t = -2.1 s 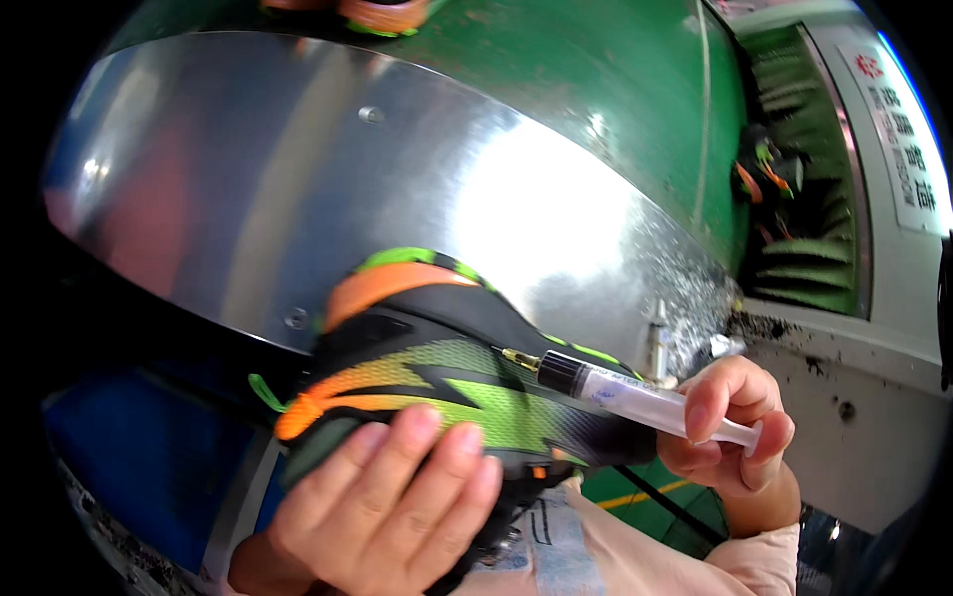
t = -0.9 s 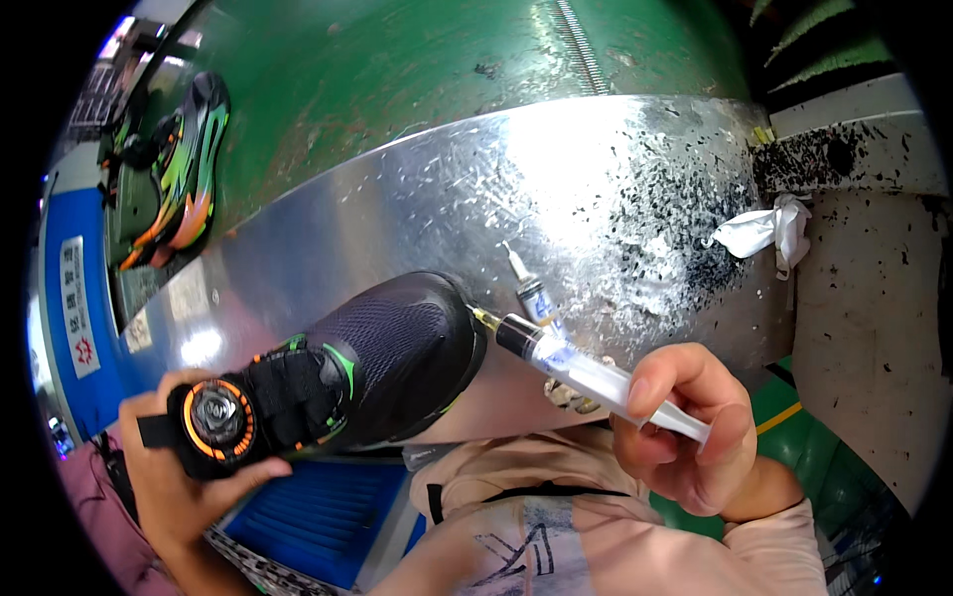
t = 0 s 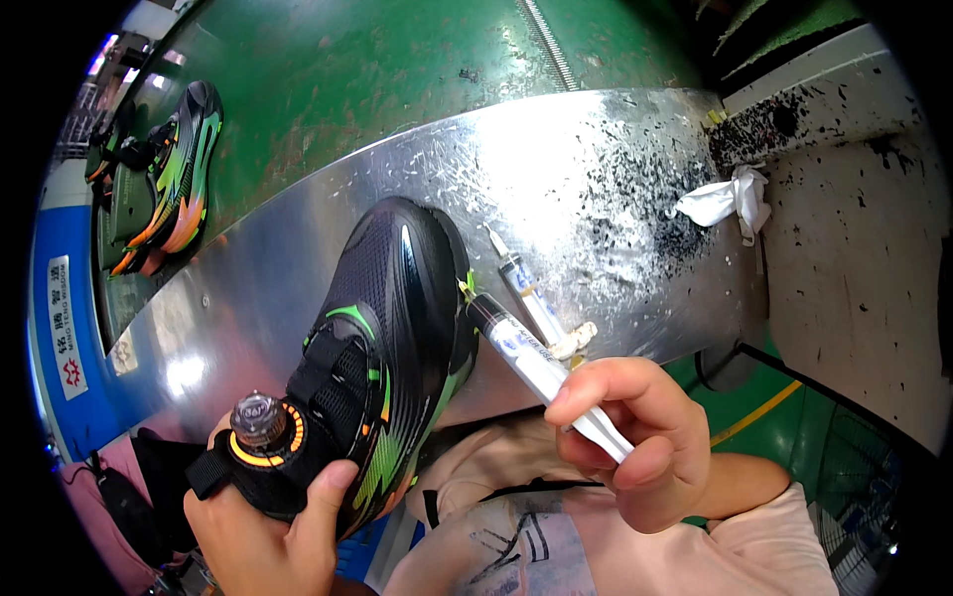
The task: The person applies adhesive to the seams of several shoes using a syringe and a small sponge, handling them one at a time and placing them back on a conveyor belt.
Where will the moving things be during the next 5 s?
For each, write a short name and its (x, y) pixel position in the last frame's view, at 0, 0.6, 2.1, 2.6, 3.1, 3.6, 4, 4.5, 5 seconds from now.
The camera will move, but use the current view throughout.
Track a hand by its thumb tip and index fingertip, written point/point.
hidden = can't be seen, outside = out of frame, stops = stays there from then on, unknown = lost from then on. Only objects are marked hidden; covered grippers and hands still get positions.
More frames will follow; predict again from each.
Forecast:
black, green and orange sneaker: (365, 365) (373, 384) outside stops
black, green and orange sneaker: (174, 173) (174, 173) (178, 266) (243, 388) (225, 372) (299, 462) (300, 452) (308, 448) (308, 448)
syringe with black tip: (539, 367) (494, 467) (686, 268) (686, 279) (691, 294) (696, 354) (189, 452) (192, 437) (244, 455)
left hand: (330, 463)/(295, 457) (334, 456)/(285, 428) (155, 307)/(148, 295) (269, 429)/(214, 347) (169, 446)/(121, 352) (288, 514)/(283, 504) (303, 527)/(296, 513) (302, 529)/(296, 509) (310, 532)/(306, 515)
right hand: (638, 471)/(547, 382) outside/(485, 508) (723, 328)/(686, 278) (710, 325)/(681, 280) (716, 335)/(688, 296) (883, 439)/(744, 373) (88, 398)/(177, 451) (101, 421)/(186, 436) (143, 506)/(247, 465)

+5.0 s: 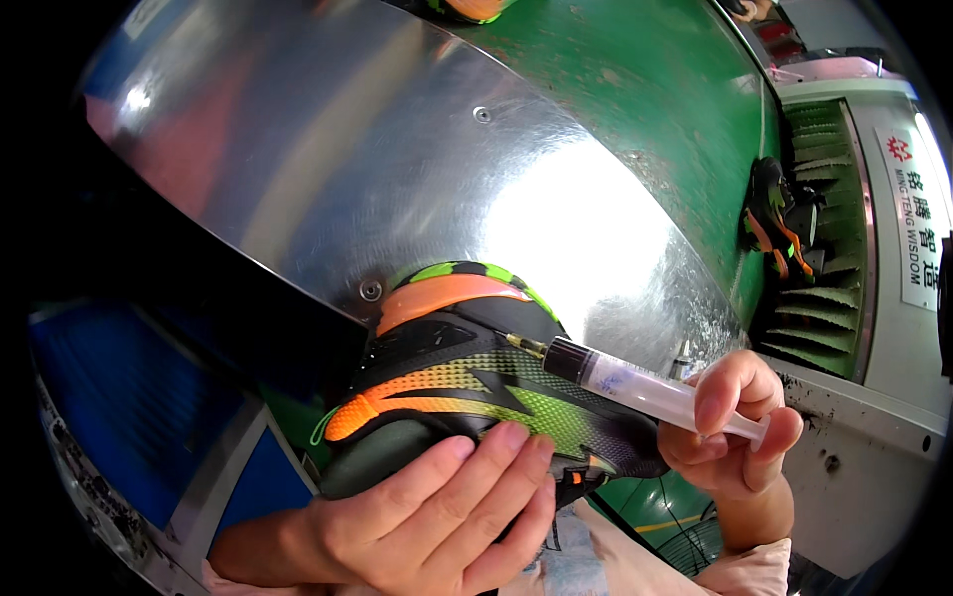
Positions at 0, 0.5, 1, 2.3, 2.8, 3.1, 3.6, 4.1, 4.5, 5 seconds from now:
black, green and orange sneaker: (484, 387) (511, 414) (585, 409) (641, 375) (663, 388) (669, 394) (592, 367) (669, 394) (619, 402) (586, 378)
syringe with black tip: (643, 392) (688, 468) (714, 469) (736, 407) (720, 445) (705, 461) (749, 408) (715, 406) stops
syringe with tape-wrapped plunger: (681, 367) (681, 367) (681, 367) (681, 367) (681, 367) (681, 367) (681, 367) (660, 381) (690, 433) (715, 385)
left hand: (515, 506)/(534, 482) (462, 493)/(480, 486) (518, 489)/(535, 452) (630, 461)/(654, 380) (656, 439)/(669, 347) (665, 437)/(672, 353) (637, 393)/(595, 242) (637, 408)/(692, 383) (605, 481)/(619, 461) (603, 495)/(618, 472)
right hand: (822, 422)/(675, 408) (799, 512)/(705, 489) (797, 500)/(729, 487) (748, 451)/(713, 414) (704, 502)/(690, 454) (671, 528)/(674, 478) (723, 438)/(740, 417) (632, 438)/(648, 406) (653, 470)/(670, 437) (806, 398)/(715, 383)

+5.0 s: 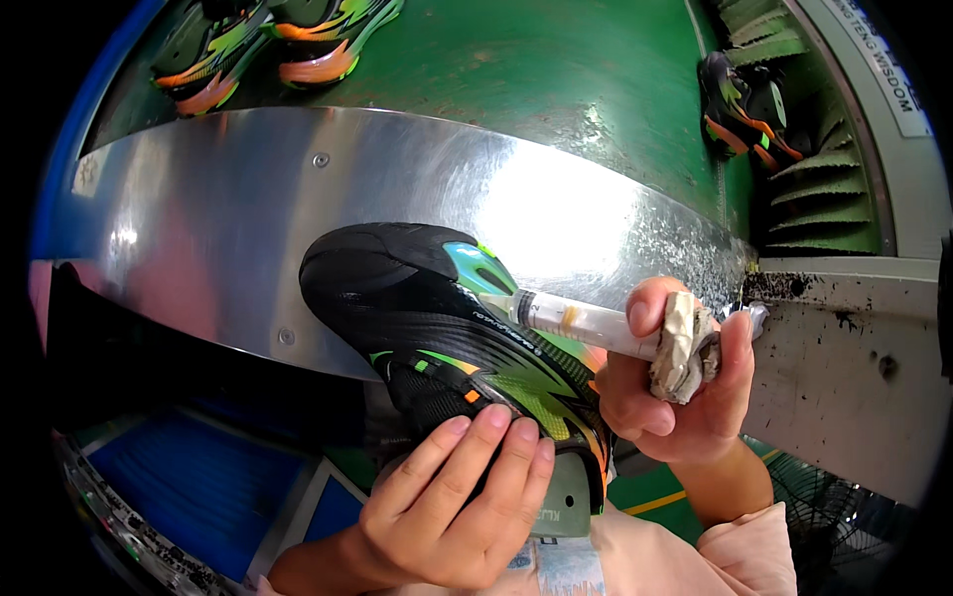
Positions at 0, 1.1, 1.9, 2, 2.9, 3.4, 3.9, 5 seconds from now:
black, green and orange sneaker: (465, 358) (463, 387) (467, 381) (469, 377) (461, 346) (476, 366) (524, 373) (600, 222)
syringe with tape-wrapped plunger: (603, 328) (652, 433) (645, 408) (645, 406) (598, 403) (670, 445) (687, 416) (760, 342)
left hand: (519, 478)/(534, 451) (469, 489)/(487, 475) (472, 493)/(487, 476) (478, 490)/(497, 476) (485, 487)/(495, 470) (491, 477)/(512, 456) (520, 444)/(551, 389) (651, 182)/(618, 113)
right hand: (771, 305)/(607, 325) (771, 449)/(663, 441) (722, 346)/(664, 414) (694, 358)/(659, 392) (641, 370)/(644, 308) (785, 481)/(675, 441) (769, 438)/(668, 431) (786, 405)/(743, 352)

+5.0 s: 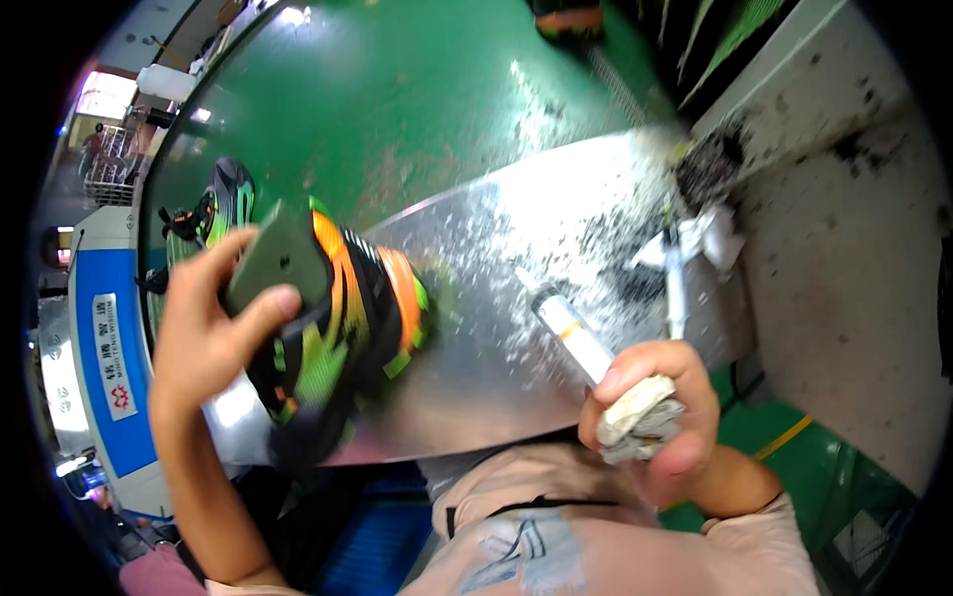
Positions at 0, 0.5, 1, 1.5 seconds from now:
black, green and orange sneaker: (331, 328) (477, 8) outside outside
black, green and orange sneaker: (223, 206) (223, 206) (231, 263) (316, 422)
left hand: (292, 301)/(278, 240) (476, 1)/outside (181, 309)/(172, 289) (292, 523)/(222, 432)
right hand: (677, 465)/(587, 367) (623, 428)/(610, 362) (606, 385)/(592, 339) (576, 422)/(582, 376)

